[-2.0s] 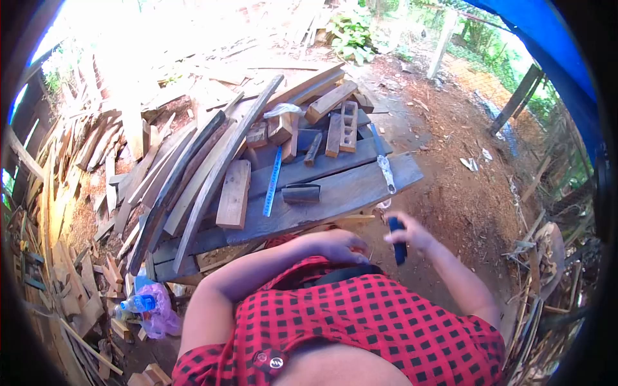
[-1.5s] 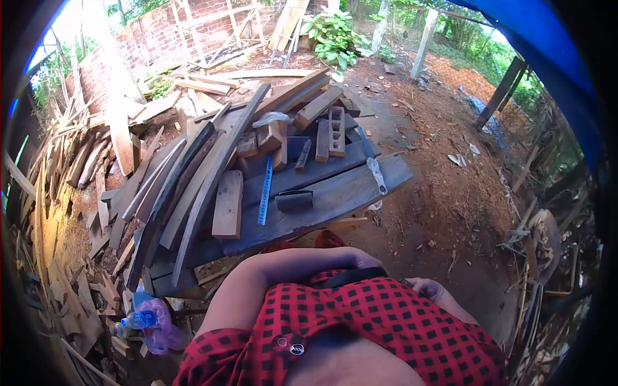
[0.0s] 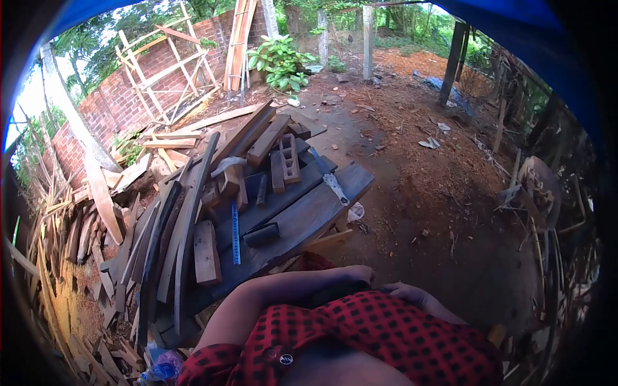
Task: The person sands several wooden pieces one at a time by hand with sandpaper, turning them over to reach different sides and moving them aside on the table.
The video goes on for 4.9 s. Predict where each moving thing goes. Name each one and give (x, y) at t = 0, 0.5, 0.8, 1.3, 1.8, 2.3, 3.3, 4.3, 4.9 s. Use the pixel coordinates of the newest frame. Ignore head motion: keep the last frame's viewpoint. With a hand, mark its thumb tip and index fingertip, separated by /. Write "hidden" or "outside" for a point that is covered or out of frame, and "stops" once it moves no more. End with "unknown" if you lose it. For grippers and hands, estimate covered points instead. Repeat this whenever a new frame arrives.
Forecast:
folded dark sandpaper: (262, 234) (262, 234) (262, 234) (262, 234) (262, 234) (262, 234) (257, 238) (239, 283) (236, 293)
left hand: (369, 295)/(369, 288) (371, 285)/(373, 273) (379, 286)/(376, 275) (370, 290)/(374, 276) (373, 286)/(377, 274) (366, 287)/(371, 275) (264, 320)/(256, 311) (231, 301)/(227, 280) (216, 309)/(215, 295)
right hand: (385, 300)/(373, 296) (378, 300)/(370, 293) (370, 295)/(369, 288) (380, 307)/(371, 295) (370, 296)/(366, 284) (358, 284)/(351, 278) (265, 245)/(256, 233) (240, 274)/(229, 268) (233, 291)/(227, 283)

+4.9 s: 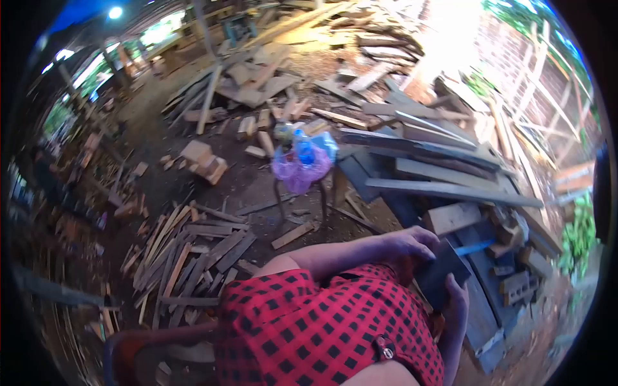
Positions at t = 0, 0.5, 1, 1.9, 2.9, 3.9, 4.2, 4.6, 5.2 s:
folded dark sandpaper: (441, 274) (474, 288) (471, 294) (504, 319) (478, 287) (492, 329) (496, 336) (497, 325) (488, 308)
long thin wooden slat with a dark edge: (417, 151) (417, 151) (446, 152) (469, 232) (447, 267) (437, 263) (439, 268) (437, 260) (435, 261)
left hand: (431, 257)/(442, 253) (421, 190)/(425, 175) (404, 149)/(403, 141) (443, 212)/(448, 207) (431, 250)/(440, 240) (425, 246)/(433, 240) (416, 246)/(420, 240) (424, 228)/(436, 224) (422, 229)/(433, 222)
right hand: (451, 278)/(449, 262) (466, 296)/(476, 283) (461, 302)/(472, 289) (494, 315)/(509, 315) (465, 299)/(470, 290) (483, 333)/(494, 326) (486, 336)/(498, 331) (488, 324)/(499, 318) (477, 317)/(485, 305)

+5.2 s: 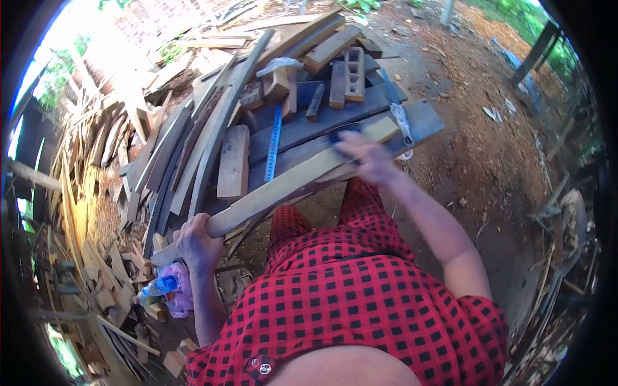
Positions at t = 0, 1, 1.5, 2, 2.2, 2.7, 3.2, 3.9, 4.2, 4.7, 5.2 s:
folded dark sandpaper: (345, 140) (366, 126) (366, 127) (372, 121) (369, 127) (365, 129) (369, 129) (368, 131) (368, 130) (265, 167) (377, 123)
long thin wooden slat with a dark edge: (280, 187) (250, 164) (235, 170) (237, 170) (238, 170) (249, 164) (246, 165) (246, 165) (244, 167) (243, 169) (237, 172)
left hand: (212, 234)/(208, 220) (214, 189)/(204, 168) (238, 198)/(207, 168) unknown
right hand: (349, 158)/(339, 145) (364, 141)/(361, 125) (364, 139)/(359, 124) (368, 138)/(362, 118) (363, 140)/(359, 122) (366, 142)/(355, 120) (367, 143)/(355, 119) (367, 143)/(357, 119) (363, 141)/(358, 122) (265, 178)/(258, 164) (370, 134)/(366, 120)

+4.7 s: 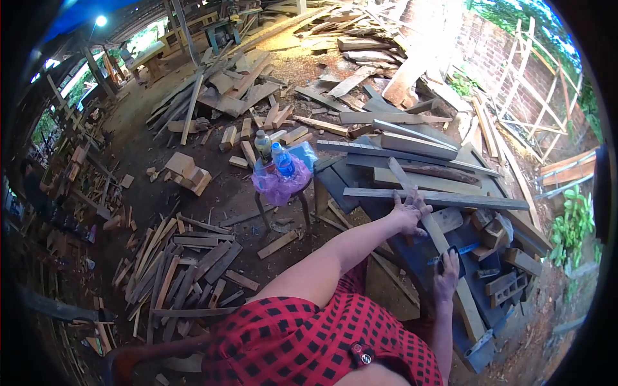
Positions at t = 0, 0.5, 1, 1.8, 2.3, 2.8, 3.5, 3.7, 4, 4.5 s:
folded dark sandpaper: (447, 262) (481, 327) (480, 329) (473, 296) (481, 313) (448, 278) (463, 291) (434, 271) (483, 312) (434, 282)
long thin wooden slat with a dark edge: (439, 242) (440, 241) (440, 240) (398, 224) (397, 244) (390, 252) (388, 259) (386, 260) (386, 263) (381, 271)
left hand: (424, 237)/(429, 208) (425, 236)/(431, 205) (444, 238)/(440, 246) (425, 259)/(432, 251) (420, 270)/(426, 262) (414, 274)/(419, 265) (410, 279)/(414, 270) (411, 279)/(413, 271) (408, 282)/(413, 275) (405, 291)/(412, 281)
right hand: (439, 265)/(447, 255) (473, 325)/(482, 318) (472, 326)/(482, 319) (467, 291)/(475, 281) (476, 310)/(482, 302) (440, 282)/(448, 269) (456, 290)/(462, 279) (427, 285)/(430, 271) (479, 306)/(483, 299) (420, 297)/(424, 280)

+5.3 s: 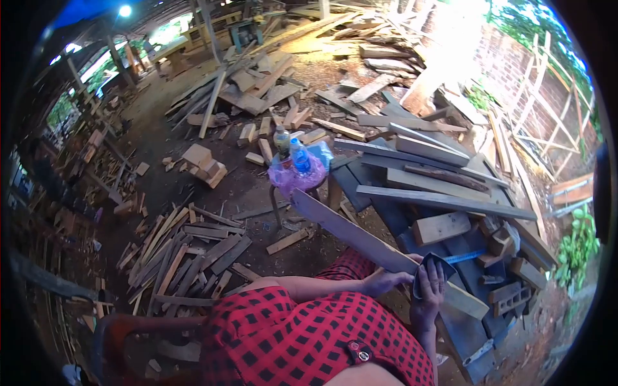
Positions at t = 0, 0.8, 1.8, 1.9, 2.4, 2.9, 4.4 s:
folded dark sandpaper: (433, 272) (431, 276) (488, 309) (489, 308) (435, 272) (441, 273) (462, 290)
long thin wooden slat with a dark edge: (388, 257) (375, 249) (382, 251) (384, 250) (389, 252) (388, 255) (388, 263)
left hand: (413, 276)/(423, 259) (404, 263)/(409, 268) (407, 269)/(415, 260) (408, 267)/(416, 257) (408, 248)/(412, 265) (409, 251)/(410, 268) (416, 290)/(429, 277)
right hand: (424, 283)/(430, 267) (417, 283)/(420, 269) (486, 305)/(493, 299) (487, 302)/(493, 298) (421, 285)/(425, 268) (429, 279)/(434, 266) (446, 306)/(452, 289)

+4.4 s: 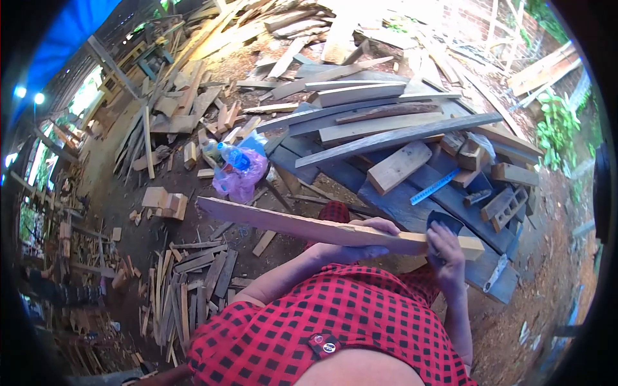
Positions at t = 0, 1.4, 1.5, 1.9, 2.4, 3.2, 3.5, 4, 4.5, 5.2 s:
folded dark sandpaper: (442, 230) (428, 246) (455, 239) (487, 246) (486, 248) (486, 246) (486, 248) (487, 249) (486, 248) (447, 249)
long thin wooden slat with a dark edge: (343, 234) (327, 252) (328, 254) (330, 255) (328, 260) (328, 263) (329, 266) stops
left hand: (386, 251)/(396, 232) (378, 268)/(395, 254) (377, 267)/(392, 253) (378, 269)/(394, 254) (377, 273)/(393, 260) (376, 274)/(391, 259) (374, 277)/(389, 265) stops
right hand: (431, 252)/(431, 232) (427, 264)/(427, 245) (449, 257)/(449, 241) (481, 247)/(485, 239) (480, 249)/(486, 239) (480, 248)/(486, 238) (480, 249)/(485, 238) (479, 249)/(485, 238) (479, 249)/(485, 238) (443, 263)/(447, 245)

